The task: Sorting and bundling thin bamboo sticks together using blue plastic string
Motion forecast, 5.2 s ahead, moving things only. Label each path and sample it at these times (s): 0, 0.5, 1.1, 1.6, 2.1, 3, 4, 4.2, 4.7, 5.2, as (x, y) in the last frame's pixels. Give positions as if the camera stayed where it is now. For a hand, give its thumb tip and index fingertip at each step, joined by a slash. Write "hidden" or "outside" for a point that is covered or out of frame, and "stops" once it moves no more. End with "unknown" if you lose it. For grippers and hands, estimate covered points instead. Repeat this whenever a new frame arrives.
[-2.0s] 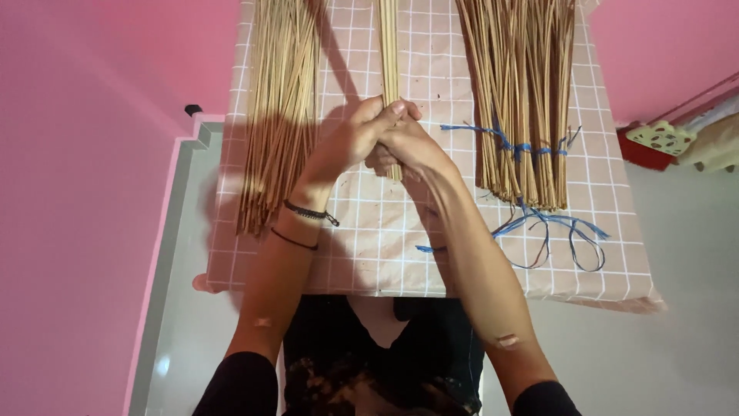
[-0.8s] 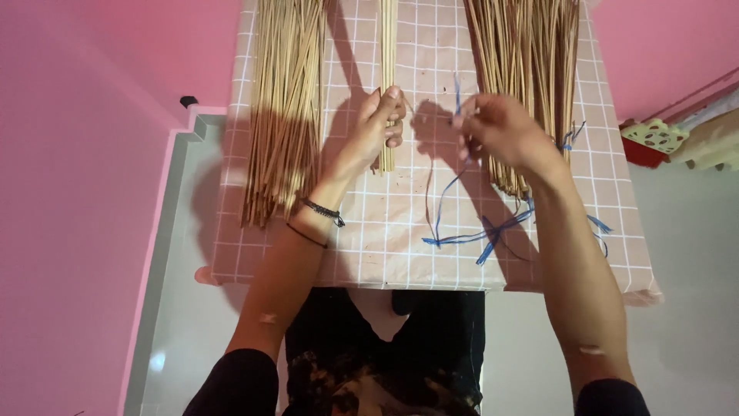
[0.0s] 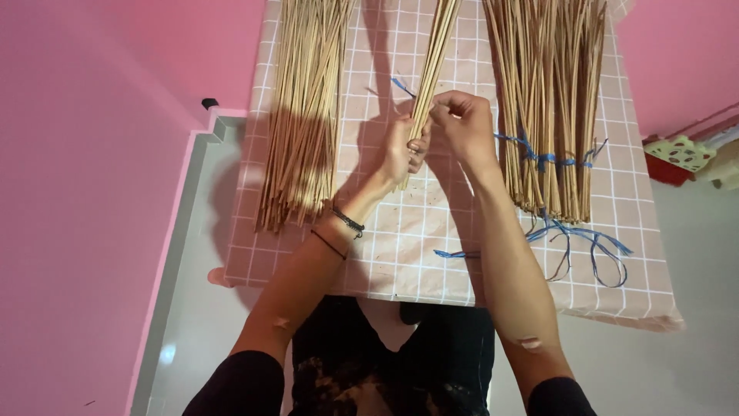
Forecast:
small bundle of thin bamboo sticks: (430, 74) (431, 73) (447, 73) (451, 70) (447, 71) (452, 72) (467, 60) (465, 62) (470, 56) (456, 78)
blue plastic string: (432, 106) (454, 158) (422, 131) (417, 139) (450, 141) (406, 124) (418, 105) (409, 134) (415, 125) (413, 126)
left hand: (414, 113)/(424, 128) (409, 120)/(419, 132) (426, 133)/(428, 141) (427, 134)/(431, 155) (421, 132)/(425, 158) (417, 129)/(430, 121) (423, 141)/(427, 144) (425, 139)/(433, 150) (424, 137)/(435, 137) (424, 123)/(423, 146)
right hand: (429, 111)/(423, 108) (424, 122)/(412, 119) (419, 109)/(416, 123) (427, 104)/(420, 119) (447, 111)/(411, 91) (423, 128)/(424, 115) (417, 116)/(411, 122) (395, 111)/(391, 115) (404, 47)/(416, 19) (440, 95)/(436, 108)

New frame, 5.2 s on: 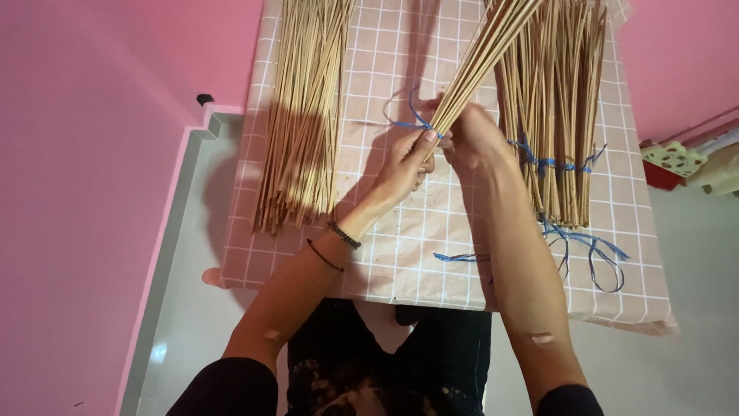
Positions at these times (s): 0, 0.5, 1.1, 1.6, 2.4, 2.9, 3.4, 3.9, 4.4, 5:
small bundle of thin bamboo sticks: (466, 79) (449, 72) (429, 65) (443, 67) (455, 71) (460, 72) (460, 69) (455, 68) (451, 68) (446, 67)
blue plastic string: (425, 126) (423, 121) (426, 120) (428, 113) (418, 121) (417, 126) (424, 121) (432, 111) stops
left hand: (433, 123)/(431, 146) (424, 115)/(426, 135) (415, 115)/(429, 118) (422, 129)/(434, 129) (421, 140)/(434, 134) (418, 149)/(429, 134) (424, 140)/(437, 141) (425, 133)/(440, 129) (425, 129)/(437, 124) (413, 132)/(427, 143)
right hand: (449, 95)/(444, 107) (443, 100)/(439, 110) (427, 122)/(422, 124) (423, 115)/(430, 102) (426, 124)/(419, 117) (428, 136)/(419, 128) (424, 120)/(428, 135) (437, 111)/(428, 112) (435, 110)/(428, 116) (431, 106)/(426, 121)

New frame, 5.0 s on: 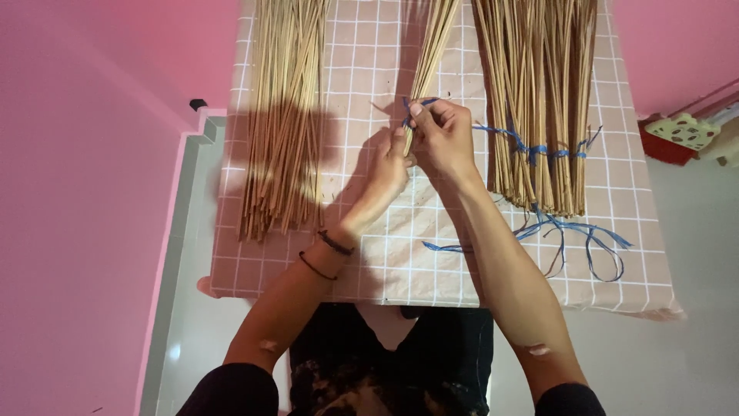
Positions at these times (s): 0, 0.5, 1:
left hand: (398, 129)/(414, 139) (407, 142)/(414, 151) (406, 147)/(407, 105)

